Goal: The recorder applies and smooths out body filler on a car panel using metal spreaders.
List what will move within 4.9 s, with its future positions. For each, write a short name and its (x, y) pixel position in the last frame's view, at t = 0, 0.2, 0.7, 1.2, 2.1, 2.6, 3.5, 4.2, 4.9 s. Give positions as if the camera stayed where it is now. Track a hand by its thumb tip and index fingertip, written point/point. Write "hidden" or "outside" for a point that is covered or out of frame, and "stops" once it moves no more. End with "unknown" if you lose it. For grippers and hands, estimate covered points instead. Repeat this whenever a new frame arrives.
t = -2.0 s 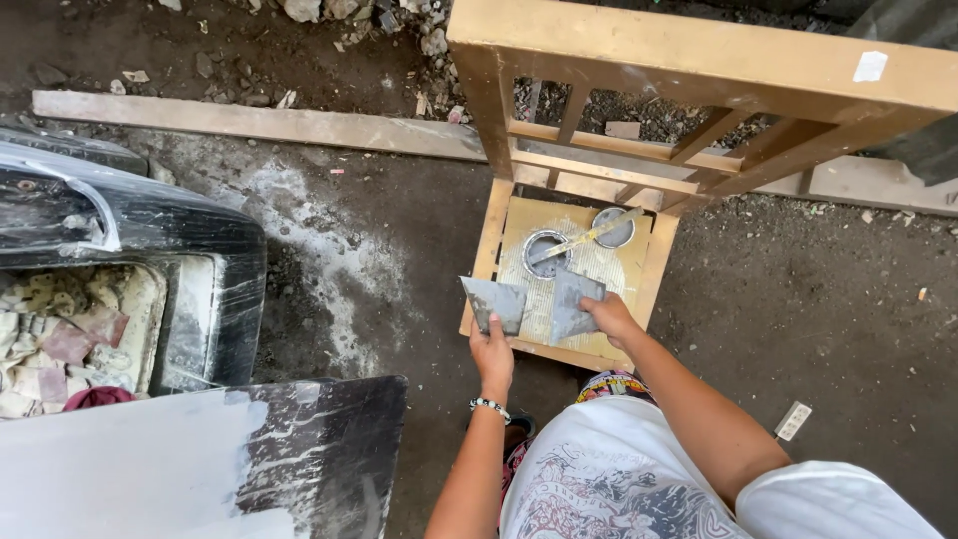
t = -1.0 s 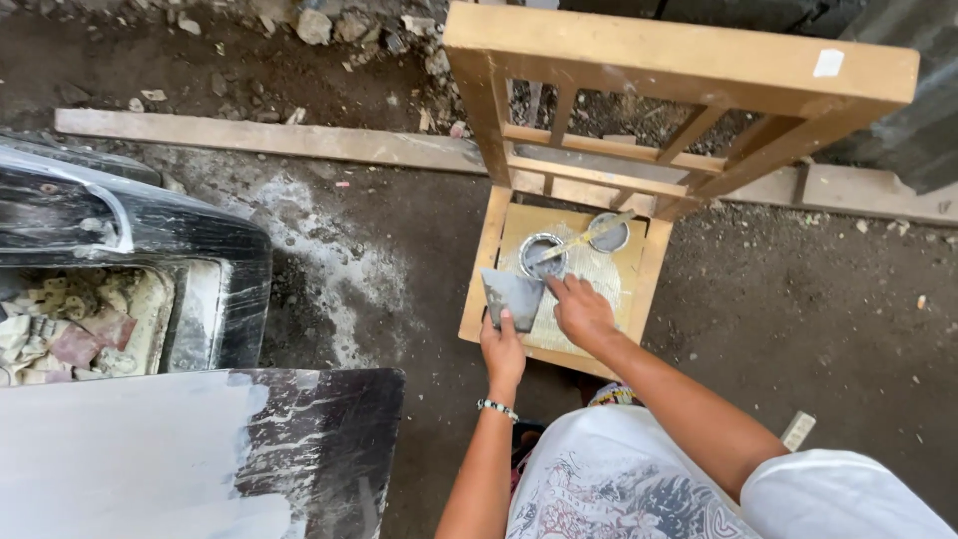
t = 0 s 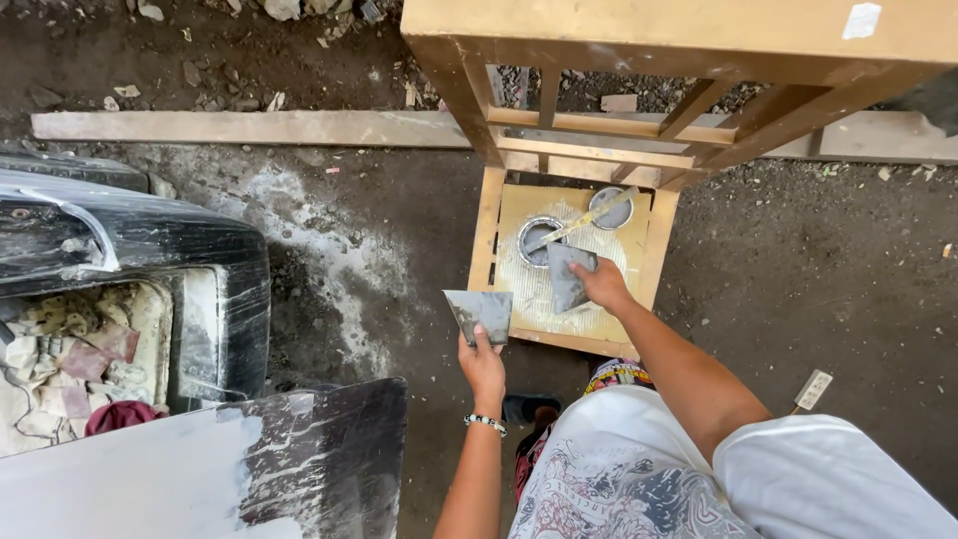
metal spreader: (479, 314) (479, 316) (482, 319) (501, 324) (497, 319) (490, 342) outside outside outside
metal spreader: (569, 275) (574, 281) (575, 280) (549, 284) (566, 250) (576, 297) outside outside outside
left hand: (478, 326)/(475, 315) (478, 328)/(476, 316) (480, 330)/(477, 320) (489, 330)/(487, 321) (489, 331)/(490, 324) (476, 354)/(481, 345) outside outside outside
right hand: (570, 266)/(582, 269) (575, 271)/(588, 276) (579, 266)/(587, 271) (578, 309)/(545, 296) (573, 267)/(572, 251) (587, 320)/(570, 301) outside outside outside

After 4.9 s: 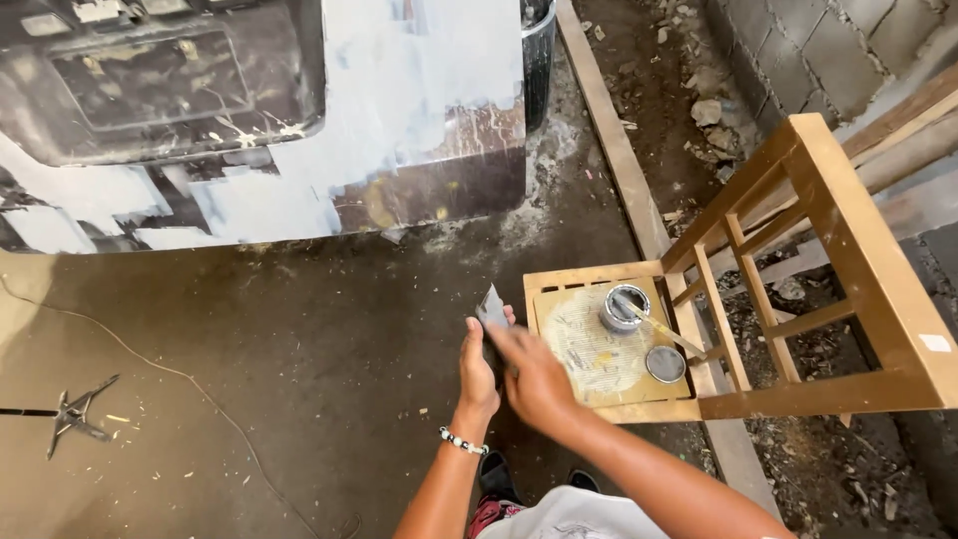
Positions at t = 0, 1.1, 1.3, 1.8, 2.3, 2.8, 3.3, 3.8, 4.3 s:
metal spreader: (493, 310) (492, 273) (529, 259) (562, 240) (552, 281) (597, 277) (599, 278) (632, 280) (635, 285)
metal spreader: (498, 331) (551, 270) (600, 270) (607, 278) (619, 254) (595, 274) (631, 257) (665, 253) (673, 261)
left hand: (470, 320)/(500, 307) (518, 312)/(525, 242) (544, 296)/(541, 230) (613, 299)/(585, 217) (546, 279)/(554, 286) (596, 296)/(600, 296) (604, 291)/(605, 297) (636, 287)/(636, 292) (636, 292)/(633, 298)
right hand: (514, 360)/(490, 316) (584, 309)/(556, 269) (607, 291)/(597, 265) (606, 263)/(599, 266) (620, 261)/(615, 254) (614, 298)/(602, 263) (631, 285)/(623, 250) (669, 278)/(664, 243) (682, 281)/(677, 254)

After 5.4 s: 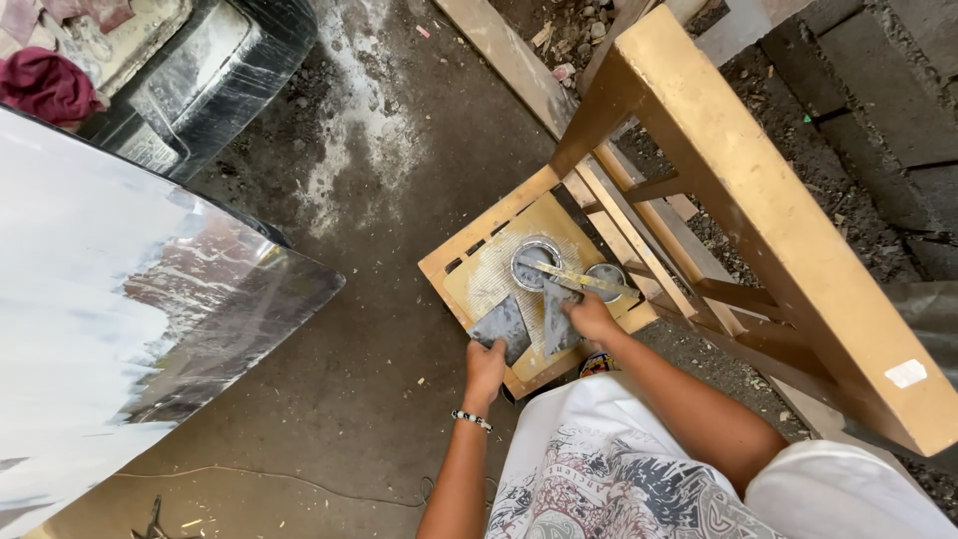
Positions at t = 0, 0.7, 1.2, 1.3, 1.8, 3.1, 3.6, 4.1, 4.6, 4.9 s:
metal spreader: (500, 326) (493, 320) (463, 332) (457, 336) (473, 370) (468, 348) (473, 354) (473, 357) stops
metal spreader: (558, 316) (481, 351) (524, 314) (498, 354) (487, 338) hidden hidden hidden hidden hidden
left hand: (503, 339)/(503, 345) (497, 355)/(498, 351) (435, 335)/(431, 313) (440, 334)/(446, 315) (492, 335)/(507, 325) (447, 331)/(480, 304) (451, 335)/(481, 308) (447, 337)/(473, 310) stops
right hand: (563, 305)/(564, 302) (517, 369)/(490, 337) (532, 333)/(516, 305) (520, 360)/(493, 337) (520, 361)/(492, 336) (517, 374)/(491, 341) (519, 359)/(499, 330) (524, 355)/(498, 322) stops

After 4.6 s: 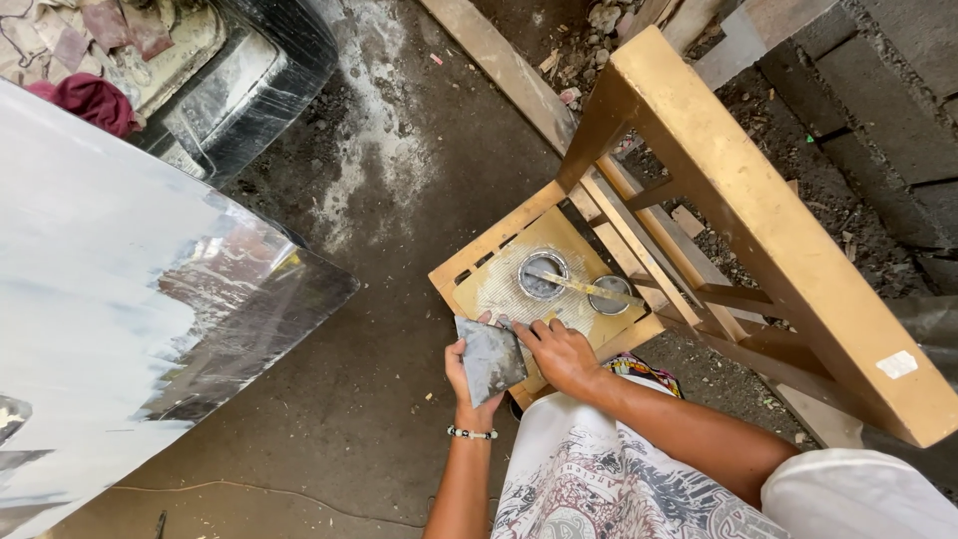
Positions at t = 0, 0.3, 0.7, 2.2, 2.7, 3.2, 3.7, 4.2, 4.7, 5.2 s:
metal spreader: (489, 359) (490, 359) (497, 359) (495, 379) (480, 396) (457, 425) (449, 529) outside outside outside
metal spreader: hidden hidden (549, 317) (565, 318) (526, 350) (480, 451) outside outside outside outside
left hand: (461, 340)/(488, 313) (461, 338)/(487, 314) (466, 337)/(496, 314) (463, 355)/(494, 331) (441, 381)/(476, 357) (436, 416)/(453, 392) (422, 518)/(437, 481) outside/(465, 536) outside outside
right hand: (545, 353)/(517, 318) (545, 351)/(518, 318) (557, 325)/(545, 298) (567, 302)/(572, 306) (536, 358)/(533, 342) (470, 498)/(445, 487) outside outside outside outside

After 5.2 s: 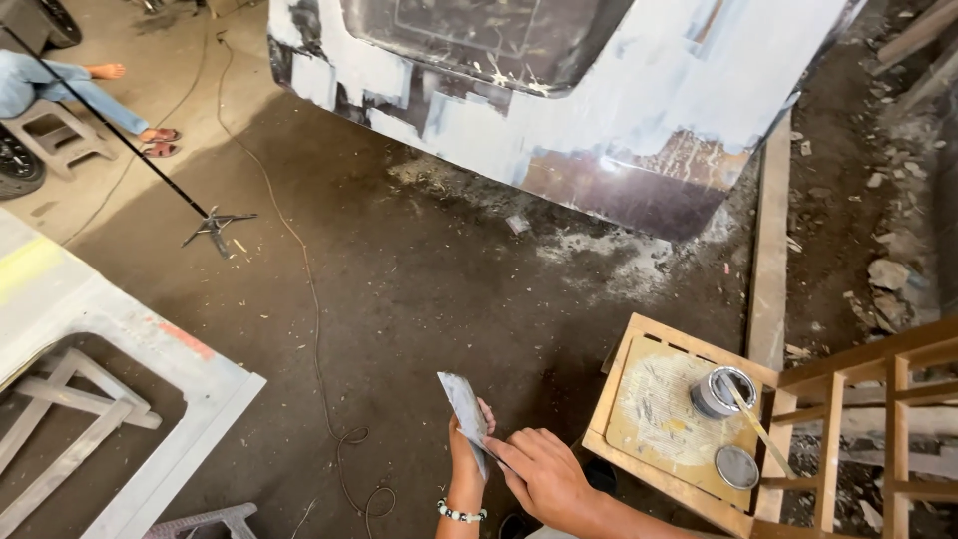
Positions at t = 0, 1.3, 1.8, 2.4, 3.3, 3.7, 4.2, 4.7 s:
metal spreader: (464, 413) (474, 442) (475, 407) (477, 455) (518, 441) (569, 383) (590, 326) (589, 333)
metal spreader: (477, 440) (483, 405) (480, 450) (499, 418) (538, 380) (612, 361) (624, 342) (623, 364)
left hand: (470, 404)/(481, 404) (493, 430)/(512, 431) (497, 432)/(512, 437) (495, 424)/(503, 441) (495, 430)/(513, 447) (541, 370)/(543, 368) (624, 344)/(606, 347) (616, 340)/(575, 317)
right hand: (506, 467)/(490, 439) (499, 454)/(476, 412) (501, 471)/(475, 433) (518, 446)/(502, 402) (554, 407)/(538, 382) (618, 348)/(608, 350) (634, 350)/(615, 329) (627, 362)/(607, 337)

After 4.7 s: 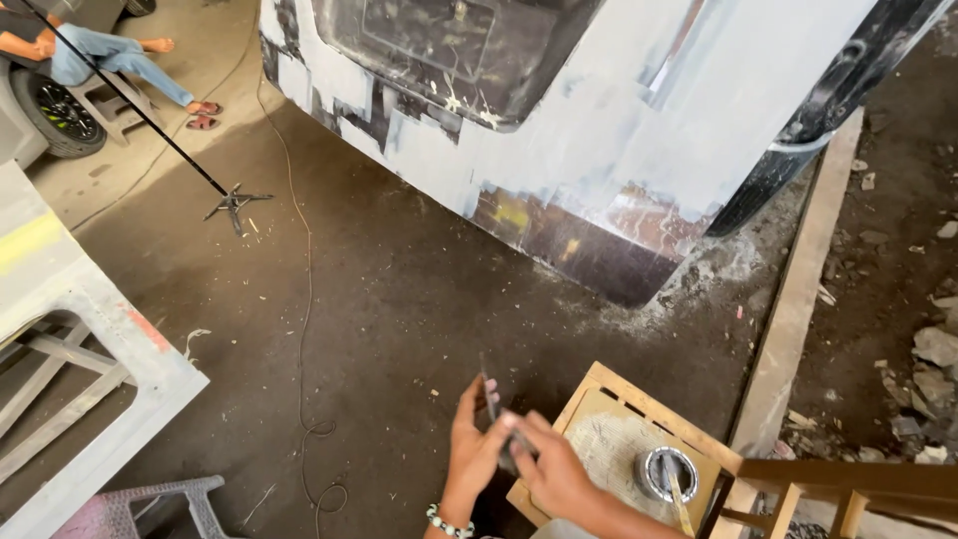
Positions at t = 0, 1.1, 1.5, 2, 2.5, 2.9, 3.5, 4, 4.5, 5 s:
metal spreader: (489, 398) (478, 429) (474, 473) (458, 528) outside outside outside outside outside outside
metal spreader: (515, 439) (503, 454) (496, 489) outside outside outside outside outside outside outside
left hand: (510, 413)/(484, 376) (508, 459)/(474, 412) (513, 512)/(471, 448) outside/(456, 504) outside outside outside outside outside outside
right hand: (518, 438)/(507, 405) (511, 464)/(494, 430) (502, 495)/(487, 466) outside/(481, 534) outside outside outside outside outside outside

